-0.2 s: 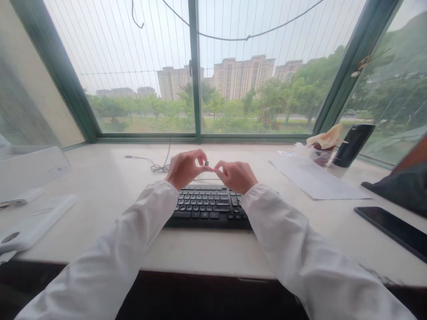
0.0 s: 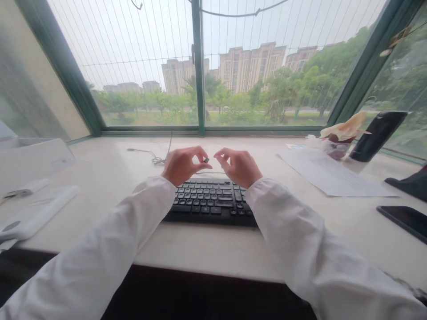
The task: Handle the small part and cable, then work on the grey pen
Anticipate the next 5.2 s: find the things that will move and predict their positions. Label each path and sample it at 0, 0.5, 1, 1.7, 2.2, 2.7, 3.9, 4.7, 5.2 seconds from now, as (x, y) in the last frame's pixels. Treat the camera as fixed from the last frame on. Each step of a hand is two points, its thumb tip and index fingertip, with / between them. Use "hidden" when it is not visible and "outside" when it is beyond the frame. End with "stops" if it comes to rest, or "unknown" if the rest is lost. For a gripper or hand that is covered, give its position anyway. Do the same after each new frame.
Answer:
small dark part: (206, 160) (208, 162) (226, 159) (230, 162) (232, 164) (229, 163) (232, 164) (243, 159) (236, 161)
thin black keyboard cable: (159, 160) (159, 160) (159, 160) (159, 160) (159, 160) (159, 160) hidden hidden (130, 161)
clear plastic bag: hidden hidden (195, 160) (190, 156) (176, 141) (115, 173) hidden hidden hidden
left hand: (213, 166)/(205, 158) (209, 163)/(208, 161) (195, 153)/(190, 152) (188, 143)/(187, 143) (174, 143)/(174, 140) (140, 155)/(135, 151) unknown
right hand: (218, 158)/(215, 159) (210, 165)/(211, 161) (227, 162)/(227, 158) (232, 165)/(233, 163) (234, 166)/(235, 164) (231, 167)/(232, 164) (233, 167)/(234, 164) (243, 162)/(246, 160) (237, 164)/(239, 161)

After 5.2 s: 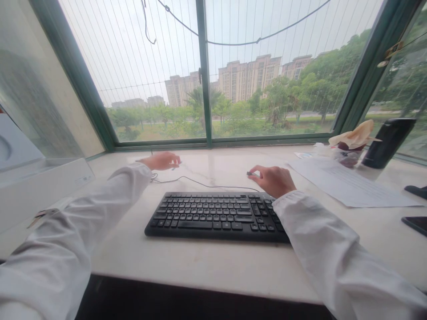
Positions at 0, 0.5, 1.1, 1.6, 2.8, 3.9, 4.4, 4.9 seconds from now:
small dark part: (249, 173) (246, 177) (241, 171) (228, 161) stops
grey pen: (254, 175) (254, 175) (254, 175) (254, 175) (258, 178) (258, 164) (252, 173) (243, 175)
left hand: (178, 167)/(178, 167) (244, 179)/(244, 176) (239, 172)/(239, 171) (229, 163)/(226, 163) (223, 165)/(221, 165) (221, 186)/(215, 192) (222, 190)/(216, 194) (225, 193)/(218, 197)
right hand: (250, 176)/(252, 173) (248, 179)/(248, 175) (250, 176)/(251, 168) (256, 177)/(257, 176) (261, 181)/(267, 182) (242, 176)/(250, 175) (237, 191)/(240, 187) (237, 192)/(237, 191)

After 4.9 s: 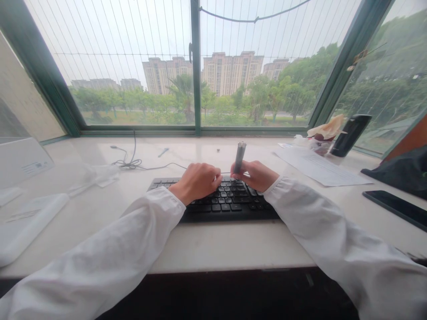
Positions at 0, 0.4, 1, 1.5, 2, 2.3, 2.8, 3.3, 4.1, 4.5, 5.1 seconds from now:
grey pen: (240, 158) (231, 161) (231, 160) (236, 156) (249, 157) (250, 163) (251, 162) (252, 158) (253, 150) (249, 152) (248, 154)
right hand: (233, 175)/(233, 175) (231, 177)/(229, 176) (232, 176)/(231, 175) (233, 175)/(234, 173) (237, 177)/(236, 174) (236, 179)/(235, 178) (238, 181)/(236, 178) (239, 179)/(238, 176) (236, 162)/(238, 172) (237, 166)/(242, 176) (235, 168)/(241, 177)

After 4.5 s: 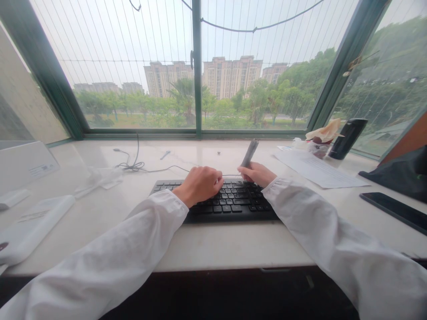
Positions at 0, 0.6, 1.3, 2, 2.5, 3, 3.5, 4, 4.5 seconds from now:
grey pen: (249, 156) (248, 157) (239, 158) stops
left hand: (223, 179)/(216, 184) (223, 179)/(216, 184) (234, 185)/(227, 180) (236, 183)/(234, 180) (238, 183)/(232, 181) (238, 183)/(233, 182) (238, 182)/(234, 181) (235, 181)/(229, 182) (235, 181)/(230, 181)
right hand: (238, 168)/(243, 178) (235, 170)/(241, 180) (232, 174)/(234, 175) (233, 175)/(233, 174) stops

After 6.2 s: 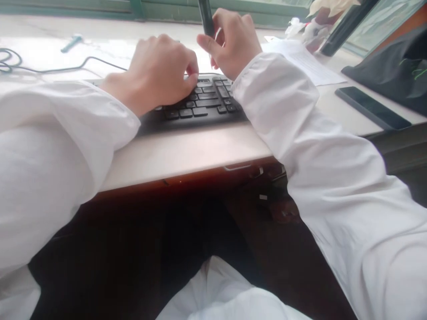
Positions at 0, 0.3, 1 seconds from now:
grey pen: (206, 18) (205, 48) (205, 61)
right hand: (198, 36)/(211, 37) (214, 33)/(222, 41) (214, 68)/(219, 61)

